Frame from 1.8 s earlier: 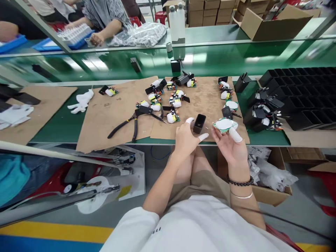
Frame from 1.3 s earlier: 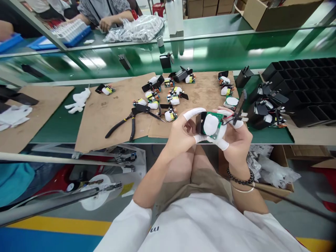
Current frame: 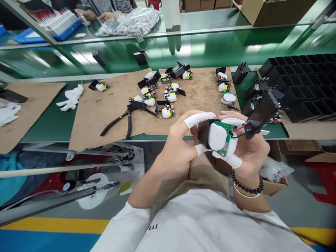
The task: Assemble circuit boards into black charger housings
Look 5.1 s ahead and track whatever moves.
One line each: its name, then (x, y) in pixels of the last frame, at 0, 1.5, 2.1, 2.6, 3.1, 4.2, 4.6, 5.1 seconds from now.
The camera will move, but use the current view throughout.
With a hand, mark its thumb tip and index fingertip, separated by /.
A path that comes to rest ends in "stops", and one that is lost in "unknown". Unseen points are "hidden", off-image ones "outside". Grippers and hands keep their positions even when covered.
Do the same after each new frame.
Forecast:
black charger housing: (204, 133) (203, 133) (202, 132) (201, 135) (198, 150) (195, 126) (193, 123) (202, 117)
circuit board with plug cap: (219, 137) (216, 138) (215, 136) (207, 134) (204, 151) (201, 122) (197, 121) (209, 117)
left hand: (217, 142)/(216, 118) (215, 143)/(212, 121) (214, 142)/(214, 119) (207, 154)/(206, 124) (202, 173)/(208, 140) (202, 132)/(195, 114) (195, 131)/(189, 117) (172, 132)/(169, 123)
right hand: (212, 149)/(223, 123) (211, 147)/(218, 123) (210, 145)/(217, 122) (217, 140)/(230, 99) (223, 145)/(220, 136) (207, 117)/(204, 115) (194, 126)/(194, 116) (195, 129)/(196, 119)

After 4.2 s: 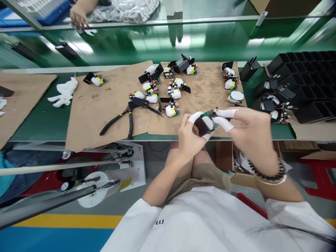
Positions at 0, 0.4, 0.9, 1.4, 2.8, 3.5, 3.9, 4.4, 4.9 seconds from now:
black charger housing: (202, 126) (199, 123) (210, 117) (197, 125) (201, 130) (201, 131) (205, 132) (210, 132) (214, 140)
circuit board with plug cap: (209, 122) (204, 120) (220, 118) hidden (208, 131) (206, 132) hidden hidden hidden
left hand: (209, 132)/(202, 114) (201, 130)/(195, 116) (177, 132)/(173, 122) (200, 135)/(193, 117) (203, 138)/(201, 120) (201, 139)/(203, 120) (207, 139)/(210, 123) (219, 136)/(220, 108) (221, 143)/(221, 120)
right hand: (217, 118)/(213, 115) (201, 127)/(202, 116) (202, 129)/(205, 119) (202, 129)/(199, 122) (207, 122)/(204, 126) (213, 126)/(207, 123) (204, 126)/(206, 116) (217, 127)/(214, 119) (219, 134)/(217, 127)

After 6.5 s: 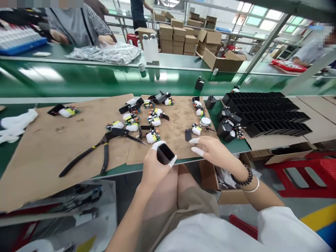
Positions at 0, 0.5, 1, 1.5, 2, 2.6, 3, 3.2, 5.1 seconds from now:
black charger housing: (165, 154) (170, 155) (172, 154) (175, 147) (176, 146) (170, 147) (180, 162) (184, 172) (185, 188)
circuit board with plug cap: (235, 90) (221, 85) (215, 83) (173, 109) (171, 109) (172, 109) (188, 196) hidden (197, 208)
left hand: (173, 155)/(164, 143) (178, 153)/(170, 144) (180, 153)/(172, 144) (182, 151)/(176, 138) (183, 152)/(177, 138) (186, 156)/(174, 139) (200, 175)/(186, 148) (212, 187)/(193, 153) (210, 211)/(202, 168)

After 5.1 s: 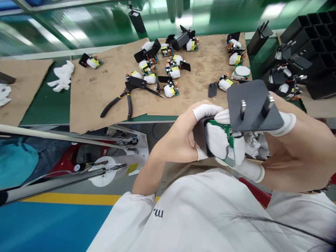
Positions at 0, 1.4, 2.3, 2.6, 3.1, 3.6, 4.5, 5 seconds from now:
black charger housing: (203, 137) (209, 107) (199, 107) (194, 107) (199, 106) (204, 102) (209, 102) (204, 110)
circuit board with plug cap: (220, 141) (213, 104) hidden hidden hidden hidden hidden (221, 104)
left hand: (231, 162)/(228, 118) (211, 112)/(207, 99) (192, 102)/(201, 96) (185, 104)/(195, 92) (174, 101)/(172, 89) (201, 98)/(204, 94) (216, 119)/(204, 82) (205, 129)/(195, 97)
right hand: (224, 142)/(222, 136) (212, 105)/(210, 105) (194, 116)/(194, 100) (197, 115)/(192, 104) (199, 113)/(197, 101) (198, 114)/(202, 94) (213, 99)/(202, 97) (222, 100)/(211, 90)

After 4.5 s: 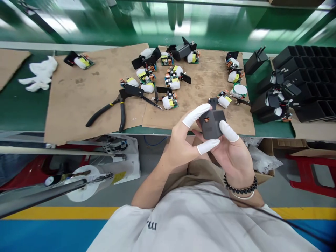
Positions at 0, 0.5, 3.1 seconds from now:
black charger housing: (212, 124) (206, 132) (222, 9)
left hand: (218, 143)/(209, 106) (208, 155)/(197, 117) (183, 128)/(180, 119)
right hand: (216, 121)/(204, 117) (226, 126)/(215, 114) outside

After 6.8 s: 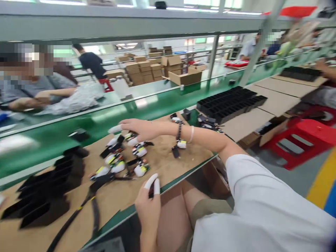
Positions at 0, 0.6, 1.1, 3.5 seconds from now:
bunch of black housings: hidden (224, 115) (122, 125) (84, 157)
right hand: (134, 138)/(112, 132) (218, 119)/(225, 104) (136, 128)/(121, 97) (240, 105)/(243, 103)

